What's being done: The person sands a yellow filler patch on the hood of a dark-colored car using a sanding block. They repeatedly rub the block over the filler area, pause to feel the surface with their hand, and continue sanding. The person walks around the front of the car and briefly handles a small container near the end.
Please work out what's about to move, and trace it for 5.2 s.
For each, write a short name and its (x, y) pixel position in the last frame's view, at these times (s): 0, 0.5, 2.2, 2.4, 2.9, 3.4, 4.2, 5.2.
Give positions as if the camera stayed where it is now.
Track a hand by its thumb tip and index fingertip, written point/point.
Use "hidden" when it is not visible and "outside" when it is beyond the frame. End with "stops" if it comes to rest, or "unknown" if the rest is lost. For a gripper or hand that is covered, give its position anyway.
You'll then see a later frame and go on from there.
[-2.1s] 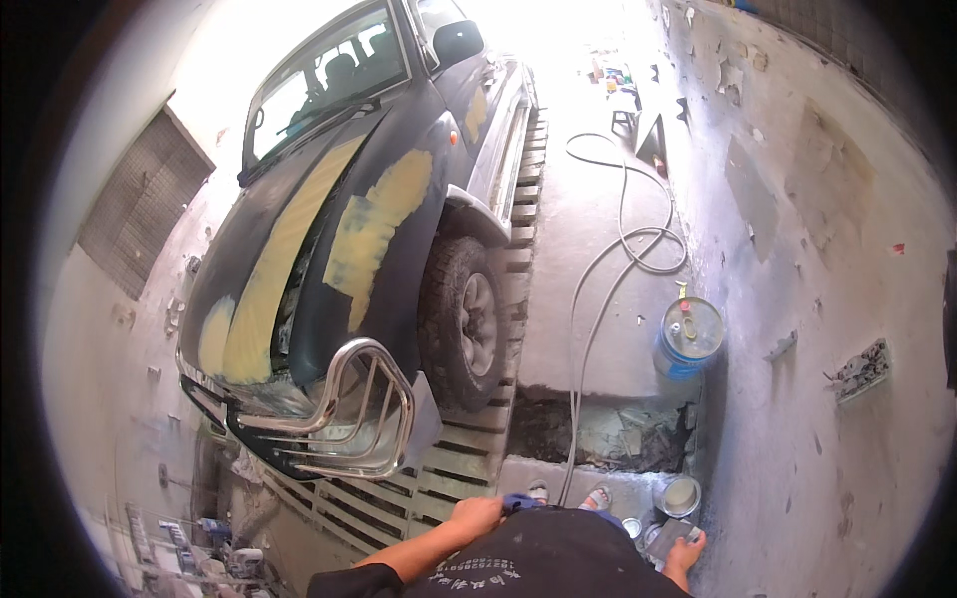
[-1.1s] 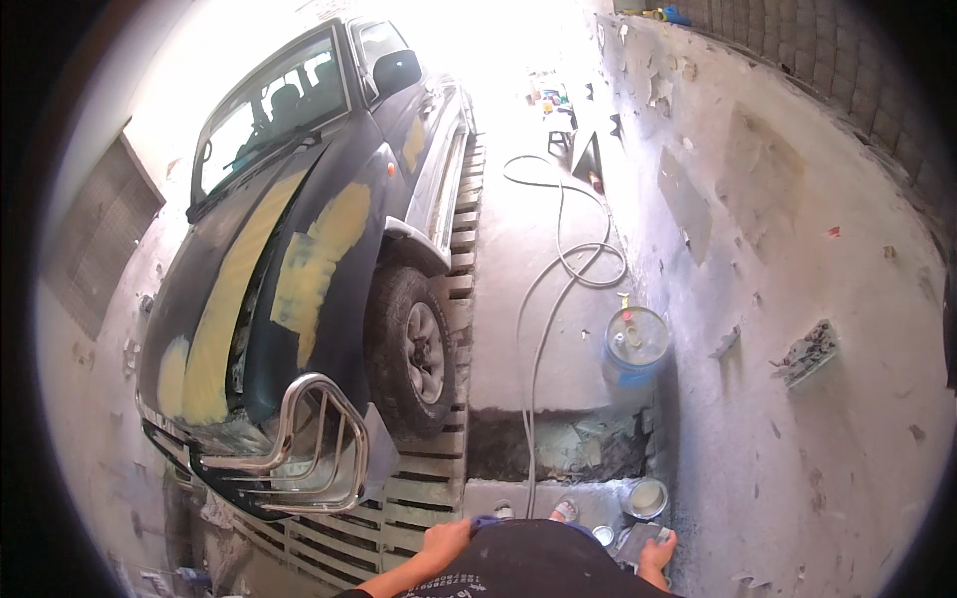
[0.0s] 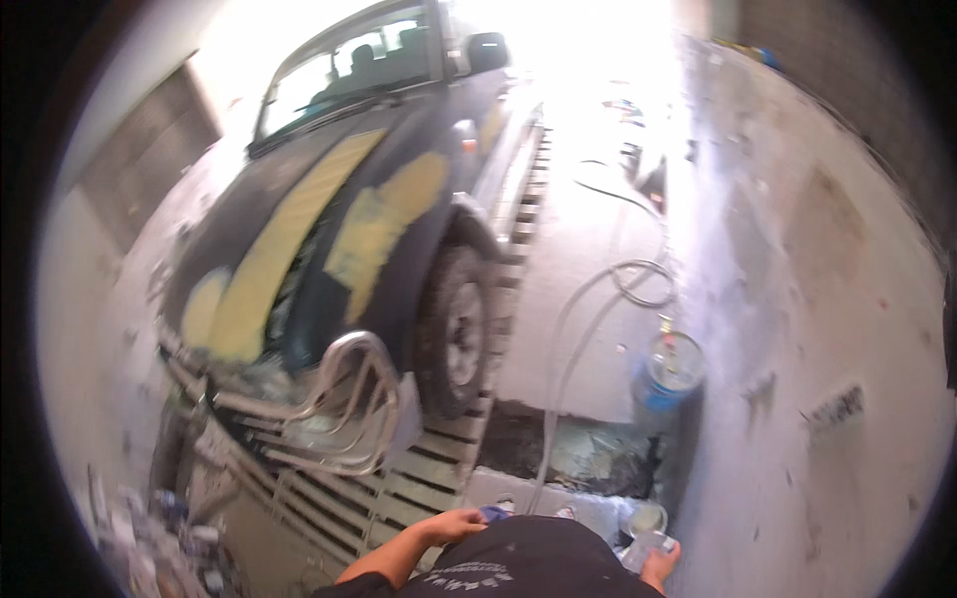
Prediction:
dark rectangular putty scraper: (646, 552) hidden (633, 240) (620, 218) (590, 152) (584, 125) (577, 95) (581, 76)
filler-stained metal putty scraper: hidden hidden hidden hidden hidden (609, 118) (596, 90) (596, 71)
left hand: (488, 526)/(488, 526) (481, 511)/(479, 508) (542, 239)/(540, 243) (550, 225)/(552, 228) (585, 148)/(591, 153) (579, 122)/(581, 122) (574, 91)/(577, 94) (587, 75)/(587, 77)
right hand: (656, 553)/(677, 542) (656, 519)/(676, 506) (638, 238)/(651, 226) (627, 215)/(639, 204) (598, 150)/(605, 145) (614, 117)/(619, 114) (601, 90)/(605, 84) (597, 71)/(596, 69)

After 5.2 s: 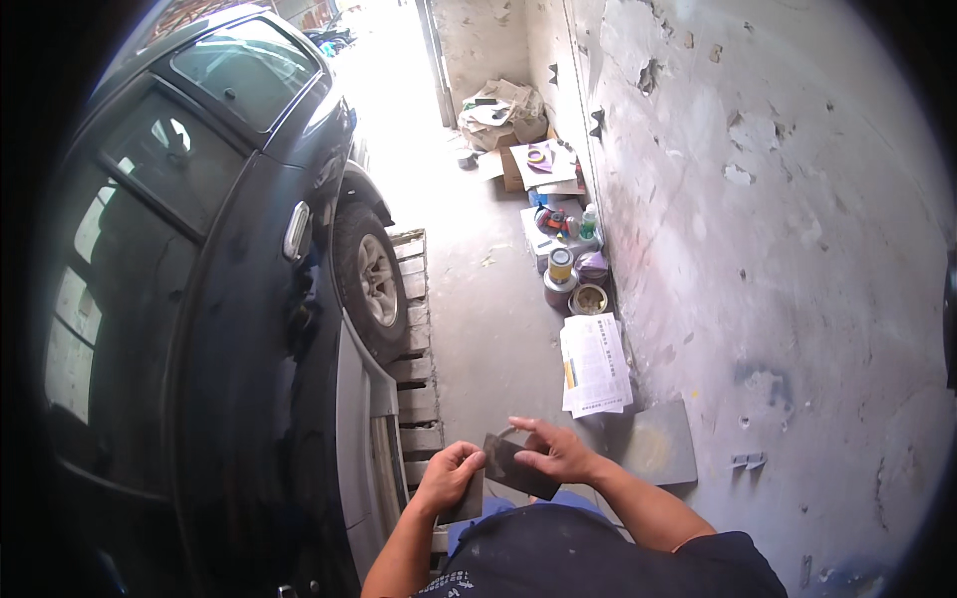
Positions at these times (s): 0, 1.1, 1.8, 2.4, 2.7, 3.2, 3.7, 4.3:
dark rectangular putty scraper: (465, 498) (419, 219) (433, 145) hidden hidden hidden hidden hidden
filler-stained metal putty scraper: (519, 465) (458, 201) (455, 146) (427, 141) (413, 169) (415, 178) (431, 167) hidden
left hand: (481, 456)/(482, 458) (414, 200)/(434, 208) (436, 139)/(444, 141) (425, 136)/(428, 138) (414, 166)/(414, 167) (418, 172)/(420, 172) (436, 163)/(438, 165) (465, 173)/(468, 173)
right hand: (523, 457)/(513, 418) (466, 191)/(473, 185) (458, 140)/(467, 139) (485, 179)/(497, 181) (518, 268)/(529, 276) (507, 260)/(516, 271) (467, 257)/(475, 271) (448, 272)/(455, 287)

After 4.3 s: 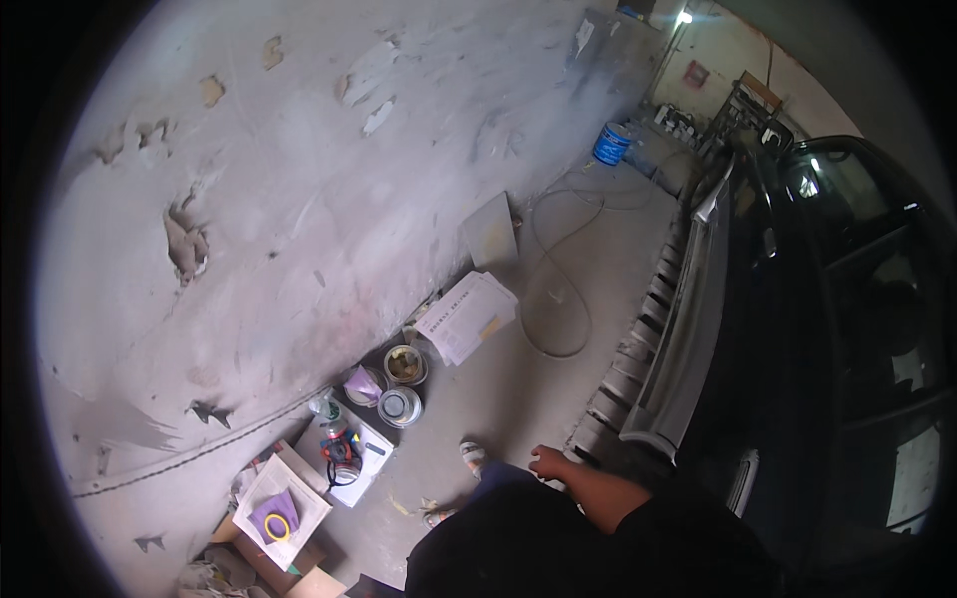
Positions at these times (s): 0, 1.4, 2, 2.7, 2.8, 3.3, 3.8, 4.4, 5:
left hand: (385, 586)/(376, 587) outside outside outside outside outside outside outside outside
right hand: (530, 465)/(531, 451) (390, 493)/(383, 481) (299, 532)/(294, 525) (345, 581)/(336, 567) (347, 588)/(338, 576) outside outside outside outside

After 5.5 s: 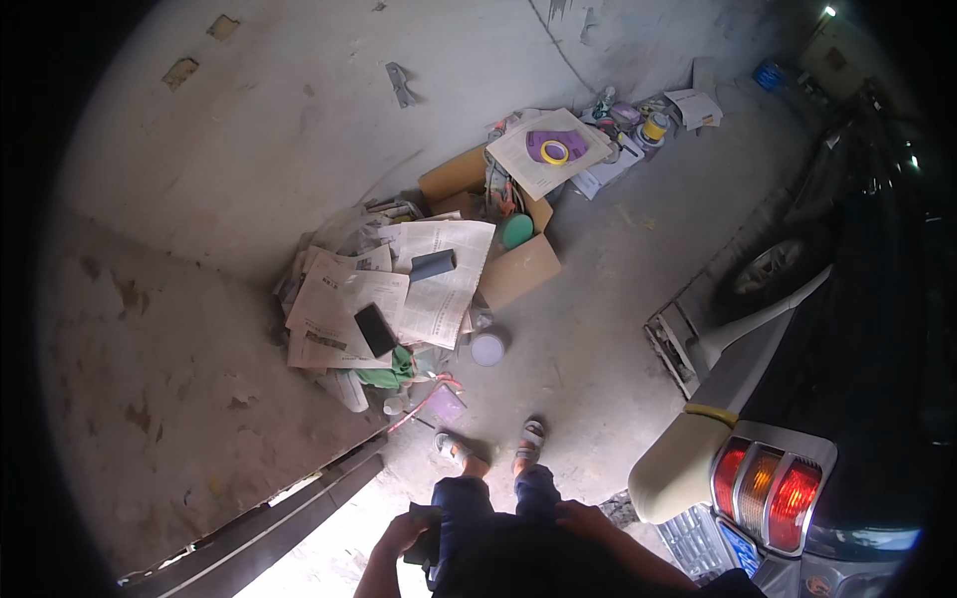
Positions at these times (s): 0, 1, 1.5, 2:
filler-stained metal putty scraper: (423, 534) (439, 434) (424, 441) (420, 438)
left hand: (429, 524)/(428, 520) (440, 434)/(437, 430) (426, 441)/(421, 440) (422, 438)/(418, 437)
right hand: (556, 521)/(560, 502) (485, 363)/(485, 339) (483, 361)/(479, 333) (489, 352)/(486, 332)

